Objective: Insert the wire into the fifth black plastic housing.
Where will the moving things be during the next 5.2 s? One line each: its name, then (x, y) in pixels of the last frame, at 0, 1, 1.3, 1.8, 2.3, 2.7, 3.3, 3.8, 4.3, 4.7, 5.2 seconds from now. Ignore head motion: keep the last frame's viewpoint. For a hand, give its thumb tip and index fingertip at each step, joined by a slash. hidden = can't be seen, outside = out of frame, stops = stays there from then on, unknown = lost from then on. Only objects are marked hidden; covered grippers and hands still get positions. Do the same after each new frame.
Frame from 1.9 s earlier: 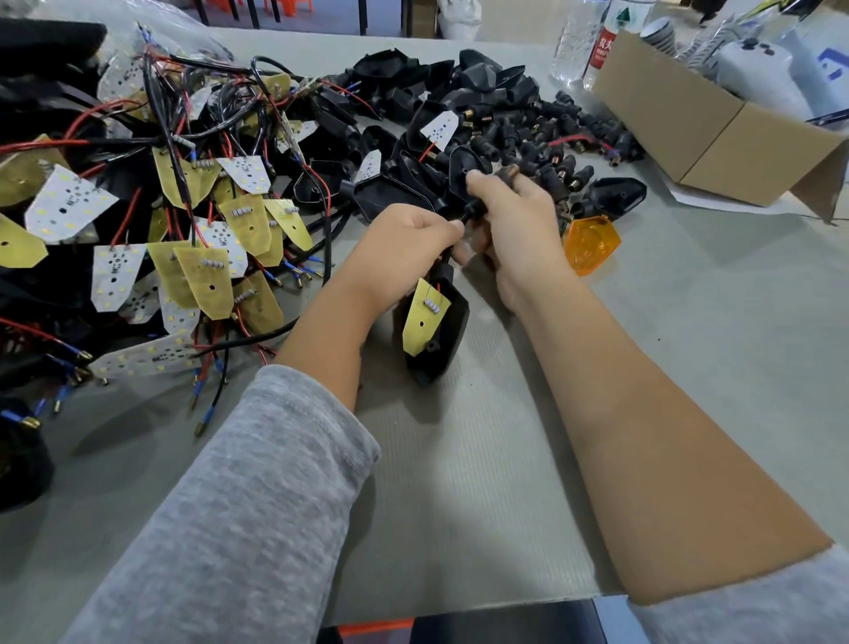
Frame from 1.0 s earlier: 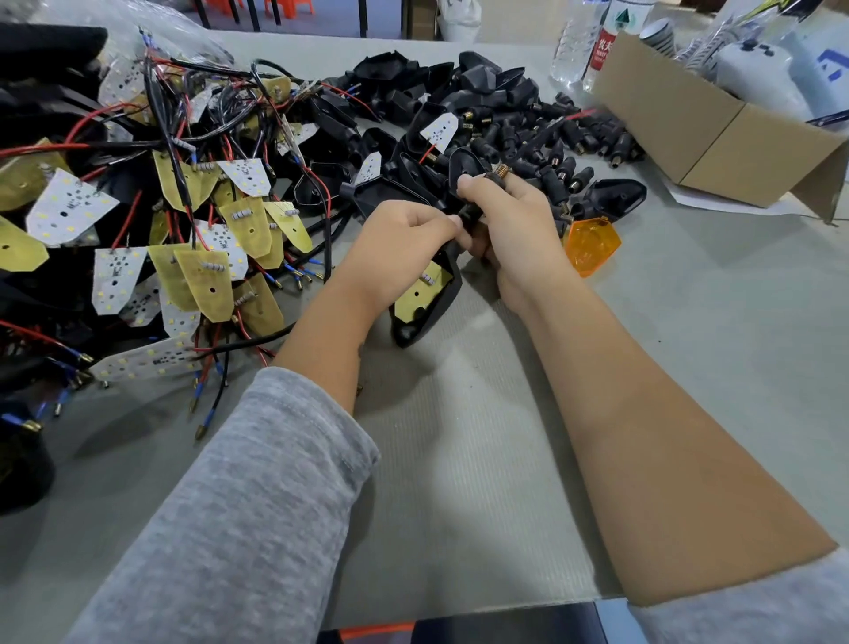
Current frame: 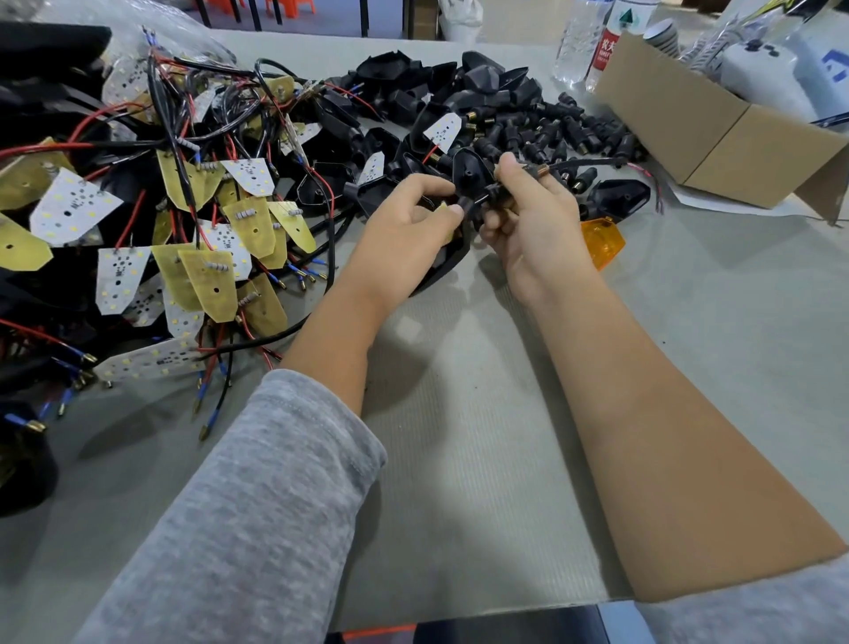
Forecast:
black lamp housing with wired LED board and stem: (451, 246) (450, 219) (448, 208) (445, 209) (432, 206) (425, 201) (430, 206) (427, 211) (418, 193) (360, 156) (349, 139)
left hand: (454, 202)/(463, 191) (430, 178)/(449, 201) (447, 201)/(451, 186) (424, 205)/(442, 188) (440, 209)/(454, 200) (419, 219)/(420, 166) (422, 221)/(433, 185) (435, 220)/(436, 201) (425, 202)/(407, 181) (367, 150)/(364, 169) (336, 133)/(356, 149)
right hand: (498, 159)/(494, 174) (466, 173)/(478, 173) (477, 170)/(494, 174) (474, 172)/(493, 165) (447, 201)/(497, 167) (449, 203)/(503, 170) (449, 212)/(498, 155) (448, 219)/(495, 163) (460, 189)/(473, 174) (512, 219)/(524, 151) (517, 183)/(506, 166)

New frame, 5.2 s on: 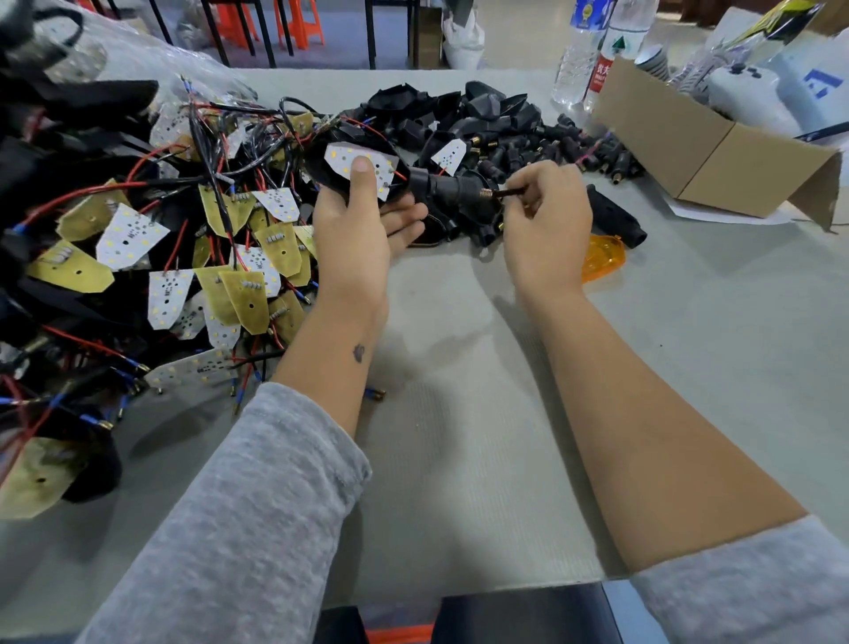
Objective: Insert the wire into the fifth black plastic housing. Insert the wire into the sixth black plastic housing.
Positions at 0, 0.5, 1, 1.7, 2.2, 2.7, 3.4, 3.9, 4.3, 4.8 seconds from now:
black lamp housing with wired LED board and stem: (363, 167) outside outside outside outside hidden hidden hidden hidden hidden
yellow LED board with cable: hidden hidden hidden hidden hidden hidden (273, 369) (416, 381) (550, 448) (542, 447)
black plastic housing: (407, 224) (407, 224) (407, 224) hidden hidden hidden hidden hidden (451, 219) (437, 219)
left hand: (353, 163)/(371, 176) outside outside (183, 111)/(193, 91) (382, 230)/(378, 222) (334, 199)/(334, 152) (439, 225)/(436, 231) (499, 249)/(511, 277) (422, 227)/(448, 226) (434, 228)/(423, 204)
right hand: (518, 201)/(507, 186) (372, 186)/(365, 183) outside (309, 230)/(289, 235) (407, 256)/(387, 255) (406, 238)/(385, 245) (490, 181)/(479, 181) (542, 184)/(514, 182) (482, 236)/(475, 239) (446, 199)/(422, 218)

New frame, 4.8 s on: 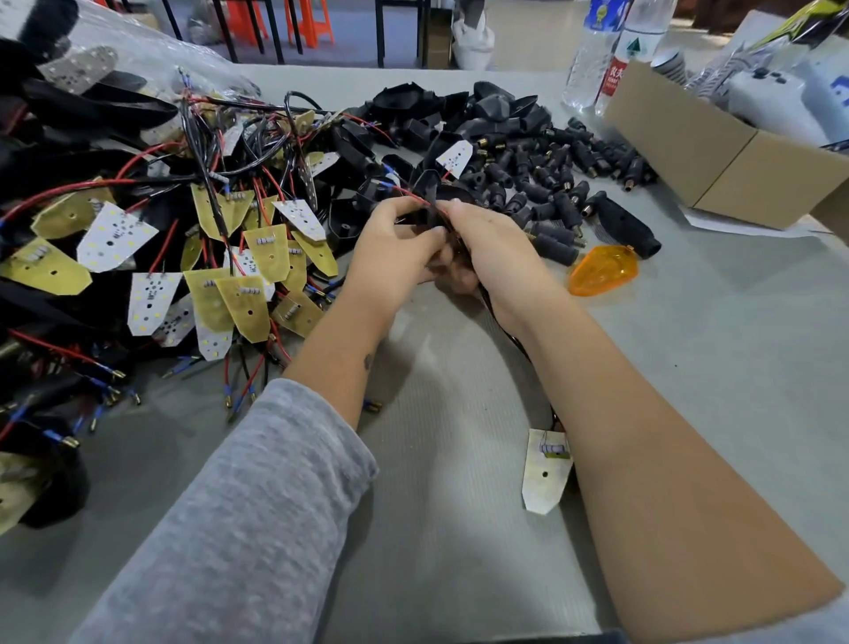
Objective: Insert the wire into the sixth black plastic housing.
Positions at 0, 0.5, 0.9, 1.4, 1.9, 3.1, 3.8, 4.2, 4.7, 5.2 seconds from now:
yellow LED board with cable: (547, 469) (549, 468) (548, 468) (547, 468) (550, 468) (555, 468) (569, 445) (566, 438) (539, 405) (541, 372)
black plastic housing: (440, 223) (441, 218) (426, 215) (404, 204) (419, 192) (435, 236) (427, 238) (427, 236) (431, 231) (458, 249)
left hand: (438, 233)/(426, 207) (420, 216)/(425, 210) (426, 219)/(428, 197) (379, 205)/(375, 190) (392, 201)/(377, 187) (394, 193)/(426, 201) (355, 188)/(389, 193) (348, 186)/(380, 193) (379, 186)/(392, 190) (427, 211)/(441, 214)
right hand: (451, 203)/(424, 223) (464, 207)/(438, 203) (454, 216)/(439, 212) (474, 208)/(454, 216) (457, 218)/(438, 225) (443, 233)/(438, 234) (441, 263)/(443, 278) (439, 299)/(440, 300) (456, 263)/(455, 263) (460, 233)/(455, 235)

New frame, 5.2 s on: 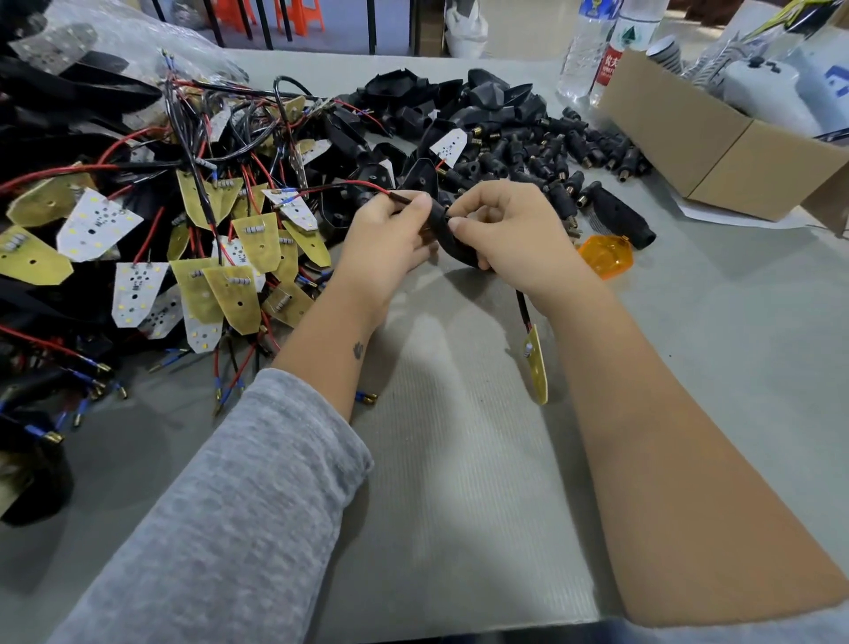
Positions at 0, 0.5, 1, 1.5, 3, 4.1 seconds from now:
yellow LED board with cable: (536, 363) (509, 298) (475, 222) (479, 222) (449, 216) (457, 321)
black plastic housing: (454, 236) (428, 198) (405, 188) (446, 222) (439, 223) (451, 322)
left hand: (421, 200)/(436, 202) (352, 167)/(369, 164) (318, 165)/(326, 161) (410, 192)/(422, 189) (394, 179)/(414, 183) (478, 243)/(489, 266)
right hand: (455, 221)/(450, 224) (458, 197)/(462, 209) (464, 230)/(461, 225) (449, 215)/(442, 205) (451, 221)/(471, 190) (437, 212)/(424, 230)

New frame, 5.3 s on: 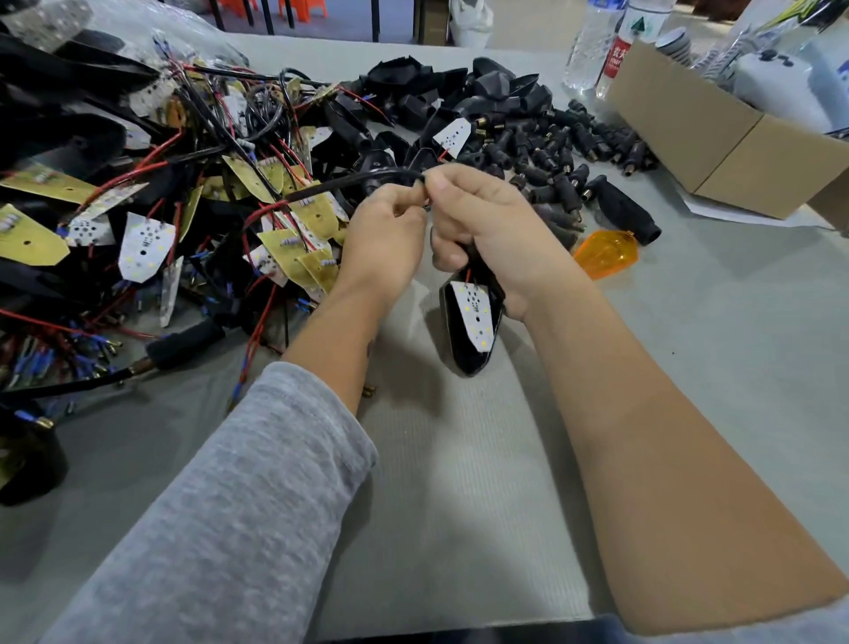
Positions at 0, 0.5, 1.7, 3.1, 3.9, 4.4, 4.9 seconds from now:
yellow LED board with cable: (474, 315) (499, 276) (418, 454) (435, 445) (492, 435) (519, 416) (516, 420)
black plastic housing: (471, 319) (493, 278) (434, 418) (422, 418) (448, 408) (454, 414) (453, 414)
left hand: (417, 222)/(434, 209) (393, 200)/(420, 191) (459, 215)/(483, 238) (450, 211)/(459, 221) (426, 210)/(383, 207) (432, 203)/(431, 202) (445, 207)/(447, 216)
right hand: (432, 178)/(422, 198) (523, 180)/(510, 195) (471, 182)/(457, 187) (462, 182)/(454, 192) (482, 188)/(473, 197) (537, 234)/(549, 211) (510, 189)/(498, 172)

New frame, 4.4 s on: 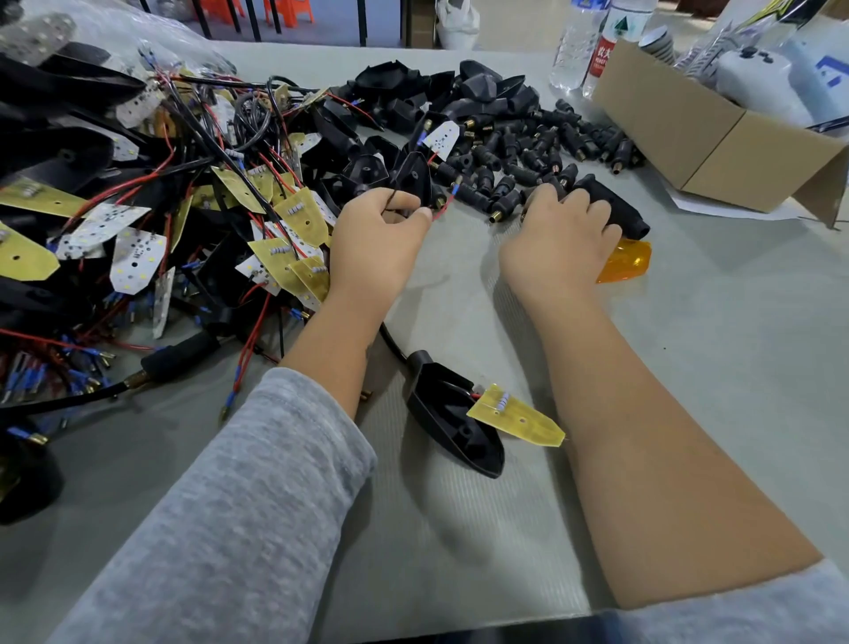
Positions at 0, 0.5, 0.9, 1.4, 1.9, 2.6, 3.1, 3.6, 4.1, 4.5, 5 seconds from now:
yellow LED board with cable: (516, 416) (513, 420) (520, 419) (514, 432) (513, 431) (524, 420) (526, 421) (520, 433) (511, 446) (510, 446) (496, 451)
black rubber stem with threaded tip: hidden (494, 199) (487, 184) (497, 184) (488, 187) (483, 196) (475, 192) (462, 196) (467, 193) (444, 206) (448, 212)
left hand: (423, 207)/(422, 206) (436, 210)/(438, 220) (425, 210)/(440, 209) (442, 209)/(449, 217) (428, 207)/(435, 219) (405, 202)/(425, 197) (410, 207)/(426, 200) (427, 217)/(442, 218) (413, 225)/(412, 212) (414, 229)/(407, 206) (422, 230)/(412, 202)
right hand: (528, 235)/(539, 212) (500, 191)/(488, 175) (497, 184)/(500, 172) (494, 184)/(501, 184) (486, 183)/(485, 188) (479, 192)/(466, 185) (471, 192)/(458, 189) (458, 187)/(465, 193) (464, 185)/(472, 189) (447, 201)/(448, 179) (476, 175)/(446, 195)

